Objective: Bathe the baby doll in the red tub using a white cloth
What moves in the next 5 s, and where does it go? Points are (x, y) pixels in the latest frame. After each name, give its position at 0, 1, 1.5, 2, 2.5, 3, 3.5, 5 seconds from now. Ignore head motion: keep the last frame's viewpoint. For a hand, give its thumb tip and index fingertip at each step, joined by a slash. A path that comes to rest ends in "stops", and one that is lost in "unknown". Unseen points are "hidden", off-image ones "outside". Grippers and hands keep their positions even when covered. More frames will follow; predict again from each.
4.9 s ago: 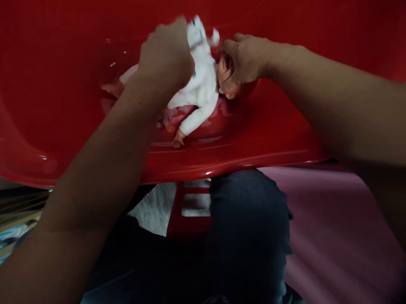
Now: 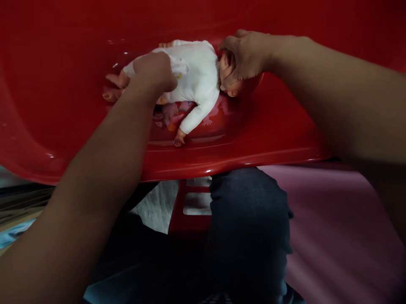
white cloth: (176, 66) (159, 53) (154, 56) (156, 64) (164, 64) (165, 62) (165, 71) hidden
left hand: (192, 92)/(168, 71) (187, 76)/(171, 51) (176, 80)/(166, 50) (197, 92)/(196, 56) (182, 69)/(162, 48) (170, 66)/(171, 50) (156, 72)/(167, 59) unknown
right hand: (226, 93)/(221, 56) (222, 89)/(221, 51) (223, 89)/(220, 51) (223, 89)/(220, 51) (219, 86)/(220, 51) (192, 90)/(190, 63) (193, 92)/(188, 66) (191, 93)/(187, 57)

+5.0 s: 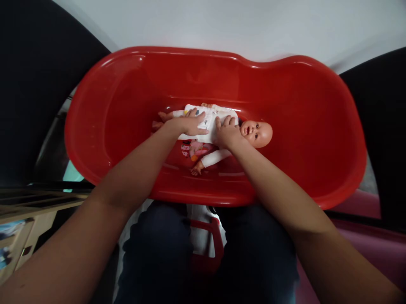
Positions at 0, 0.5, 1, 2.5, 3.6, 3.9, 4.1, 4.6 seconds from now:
white cloth: hidden (202, 127) (185, 111) (178, 111) (199, 134) (198, 134) (186, 137) (196, 132)

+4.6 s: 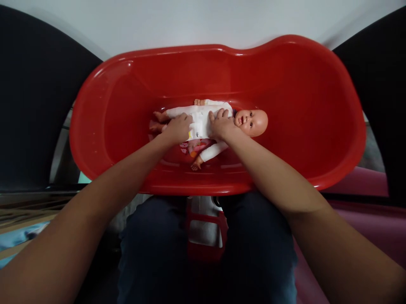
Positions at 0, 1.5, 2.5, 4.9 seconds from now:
white cloth: (192, 128) hidden (184, 110) (194, 132)

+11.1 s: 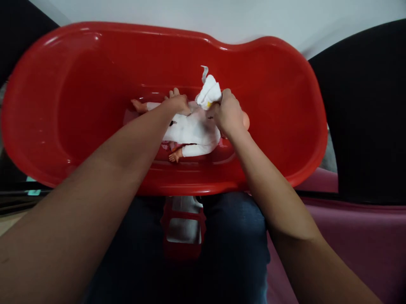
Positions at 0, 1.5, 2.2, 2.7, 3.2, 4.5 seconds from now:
white cloth: (209, 91) (190, 97) (194, 95) (186, 94) (191, 103) (199, 96)
left hand: (198, 112)/(187, 100) (187, 98)/(185, 96) (185, 107)/(194, 109) (186, 99)/(189, 98) (182, 93)/(186, 96) (201, 150)/(209, 126)
right hand: (216, 101)/(216, 97) (192, 104)/(191, 95) (191, 90)/(192, 96) (189, 97)/(189, 96) (196, 107)/(197, 104) (202, 96)/(204, 100)

